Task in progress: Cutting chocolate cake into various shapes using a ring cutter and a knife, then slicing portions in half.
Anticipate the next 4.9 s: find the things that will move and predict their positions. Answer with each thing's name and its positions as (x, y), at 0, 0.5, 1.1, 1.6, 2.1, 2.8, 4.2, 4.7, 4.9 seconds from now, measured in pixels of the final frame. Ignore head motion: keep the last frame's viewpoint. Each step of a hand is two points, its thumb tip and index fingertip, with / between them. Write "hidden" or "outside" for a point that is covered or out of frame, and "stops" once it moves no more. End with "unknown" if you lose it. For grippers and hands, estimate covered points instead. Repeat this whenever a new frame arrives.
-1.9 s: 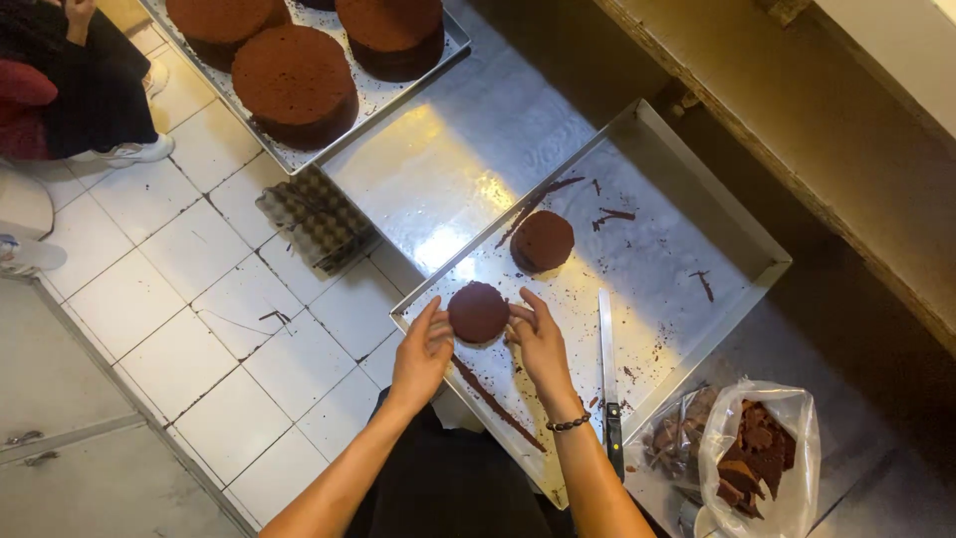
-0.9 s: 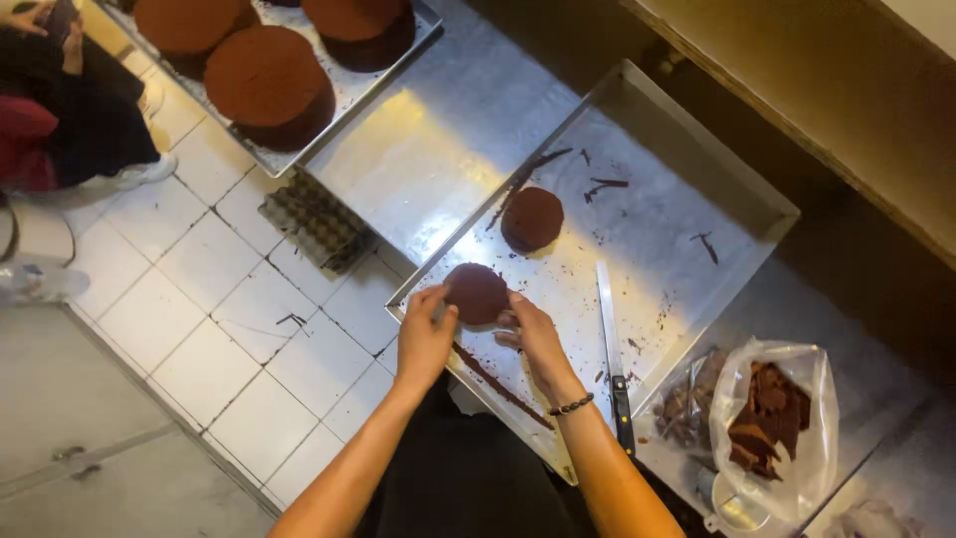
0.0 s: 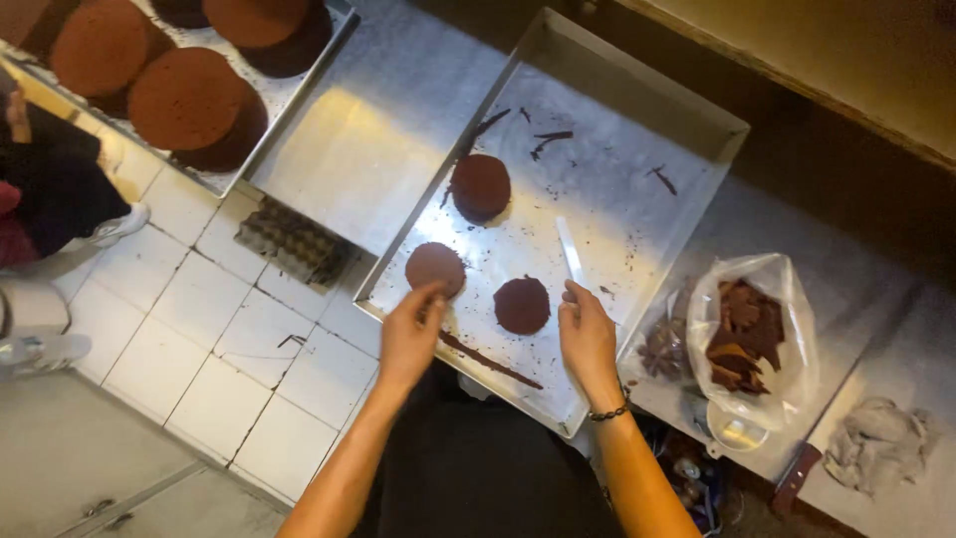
black-handled serrated knife: (578, 276) (578, 276) (578, 276) (578, 276) (591, 302) (501, 317) (473, 333) (486, 345) (537, 394)
round cake layer with one pale face: (435, 269) (435, 269) (435, 269) (435, 269) (440, 272) (433, 252) (437, 248) (441, 249) (436, 270)
dark round cake layer: (480, 185) (479, 188) (521, 305) stops
left hand: (442, 309)/(444, 289) (477, 185)/(453, 174) (518, 303)/(503, 277) (496, 303)/(495, 286) (445, 274)/(419, 262) (389, 210)/(451, 214) (394, 211)/(442, 228) (394, 220)/(445, 219) (428, 265)/(416, 249)
right hand: (562, 310)/(564, 285) (562, 344)/(564, 320) (556, 348)/(562, 324) (530, 336)/(548, 300) (602, 346)/(617, 322) (516, 361)/(513, 341) (497, 374)/(514, 370) (517, 394)/(535, 386) (574, 444)/(579, 435)

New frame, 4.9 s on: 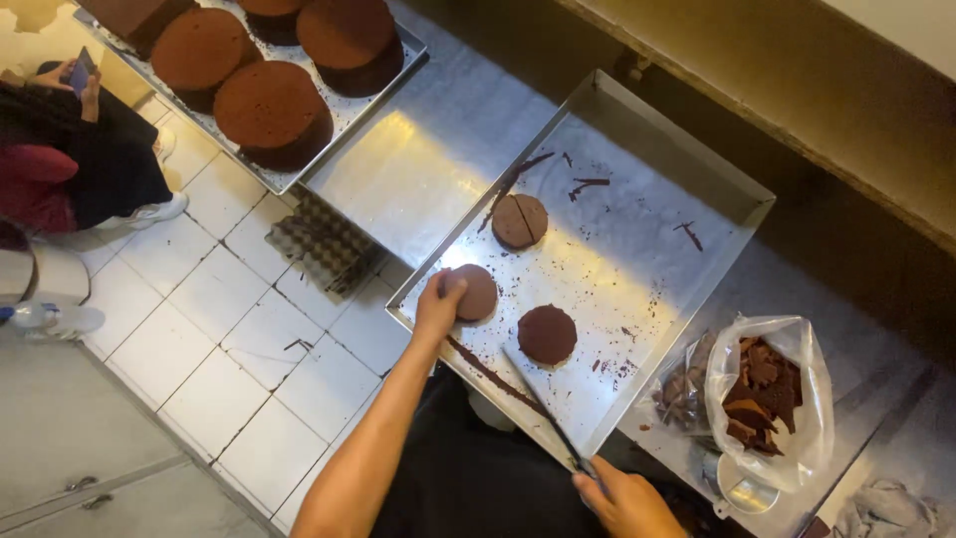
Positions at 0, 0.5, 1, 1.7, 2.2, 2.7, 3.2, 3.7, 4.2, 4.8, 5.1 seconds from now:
black-handled serrated knife: (556, 426) (595, 407) (548, 303) (482, 276) (618, 351) (638, 385) (648, 364) (632, 352) (636, 335) (627, 344) (621, 344)
half-round cake piece: (509, 224) (509, 224) (509, 224) (509, 224) (509, 234) (574, 256) (601, 294) (598, 290) stops
half-round cake piece: (532, 215) (532, 215) (532, 215) (532, 215) (532, 232) (589, 264) (623, 304) (617, 301) stops
left hand: (461, 287)/(450, 271) (467, 291)/(453, 261) (457, 332)/(456, 301) (424, 297)/(429, 255) (518, 228)/(489, 213) (574, 286)/(595, 244) (586, 325)/(606, 260) (584, 318)/(610, 282) stops
right hand: (582, 484)/(587, 477) (619, 477)/(611, 489) (547, 367)/(547, 372) (479, 315)/(478, 321) (598, 405)/(588, 413) (602, 435)/(591, 436) (610, 383)/(589, 382) (592, 369)/(573, 373) (593, 361)/(573, 371) (585, 364)/(570, 384) (578, 370)/(565, 389)

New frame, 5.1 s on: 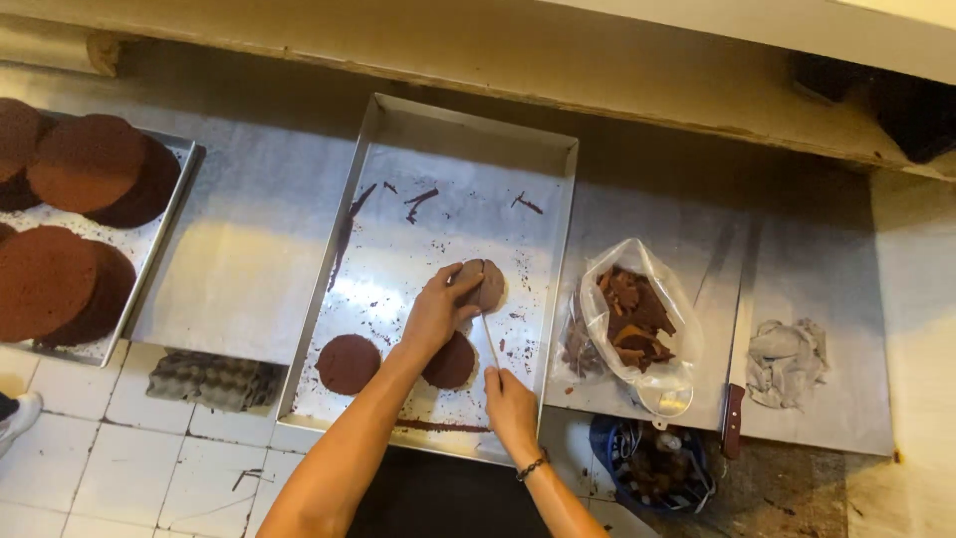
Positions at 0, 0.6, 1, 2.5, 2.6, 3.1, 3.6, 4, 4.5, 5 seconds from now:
black-handled serrated knife: (490, 344) (486, 348) (471, 345) (490, 352) stops
dark round cake layer: (450, 360) (450, 360) (450, 360) (450, 360) (450, 360) (447, 361) (521, 297) stops
half-round cake piece: (472, 282) (470, 283) (465, 285) (359, 293) (360, 294) (377, 289) (375, 292) (368, 315) (358, 350) (430, 363)
half-round cake piece: (494, 285) (492, 286) (489, 288) (368, 289) (367, 291) (387, 289) (388, 305) (388, 305) (401, 301) (452, 357)
left hand: (476, 314)/(479, 279) (477, 314)/(470, 263) (476, 293)/(451, 256) (363, 294)/(351, 270) (372, 293)/(363, 272) (393, 290)/(359, 266) (401, 301)/(392, 285) (386, 324)/(382, 291) (383, 362)/(385, 336) (429, 400)/(431, 362)
right hand: (491, 370)/(490, 391) (491, 373)/(488, 400) (486, 368)/(498, 372) (421, 296)/(419, 272) (445, 328)/(449, 309) (454, 378)/(472, 355) (524, 326)/(538, 298) (453, 334)/(455, 316) (400, 320)/(413, 300) (475, 384)/(469, 355)

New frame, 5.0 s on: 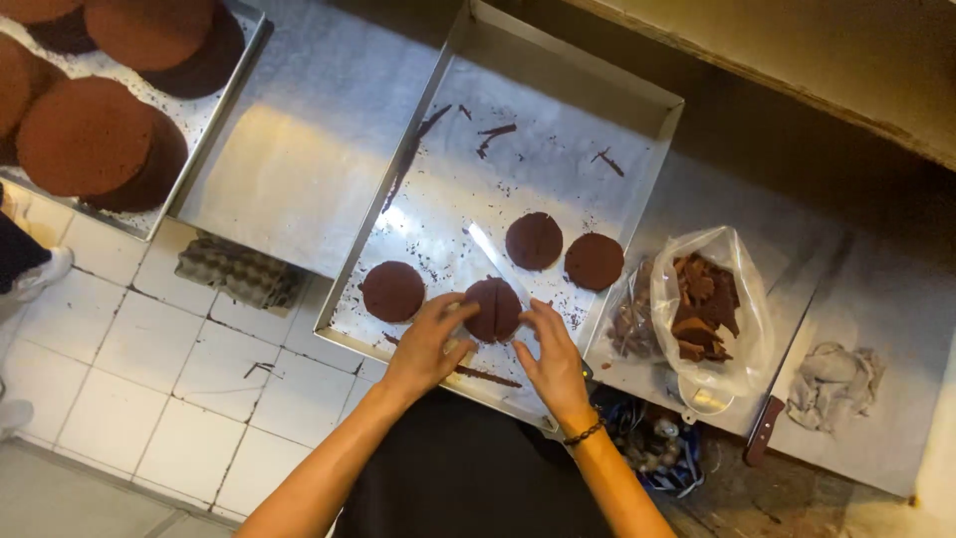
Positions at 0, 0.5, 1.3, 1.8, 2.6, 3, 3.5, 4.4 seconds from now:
dark round cake layer: (593, 260) (593, 260) (593, 260) (593, 260) (600, 262) (591, 268) (537, 244) (537, 243)
half-round cake piece: (480, 309) (477, 308) (452, 317) (449, 252) (408, 221) stops
half-round cake piece: (508, 309) (506, 308) (477, 315) (470, 250) (434, 225) stops
left hand: (466, 346)/(478, 308) (477, 344)/(469, 271) (452, 352)/(441, 293) (444, 287)/(443, 225) (573, 263)/(581, 245) (522, 242)/(525, 225) (503, 247)/(513, 217) (503, 253)/(504, 214)
right hand: (518, 341)/(521, 311) (502, 348)/(523, 296) (470, 350)/(484, 295) (461, 284)/(472, 229) (599, 275)/(628, 250) (599, 281)/(618, 267) (557, 260)/(569, 252) (565, 256)/(576, 242)

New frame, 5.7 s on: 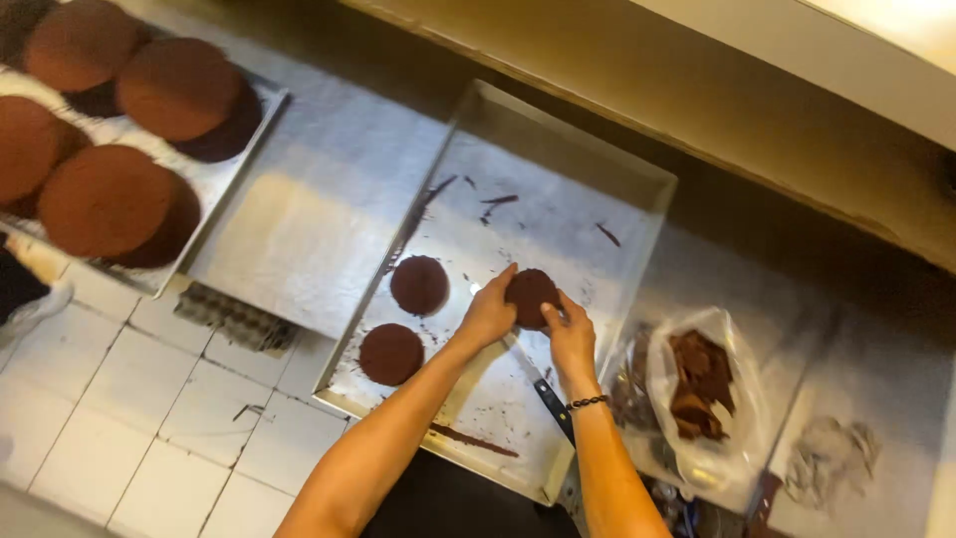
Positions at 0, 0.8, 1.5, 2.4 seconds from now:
dark round cake layer: (530, 297) (448, 233) stops
half-round cake piece: (408, 284) (408, 284) (401, 291) (411, 304)
half-round cake piece: (433, 284) (433, 284) (426, 288) (437, 309)
left hand: (508, 308)/(515, 266) (414, 242)/(418, 216) (394, 301)/(387, 268) (544, 405)/(555, 407)
right hand: (543, 306)/(556, 296) (470, 249)/(487, 241) (434, 306)/(454, 283) (556, 459)/(574, 452)

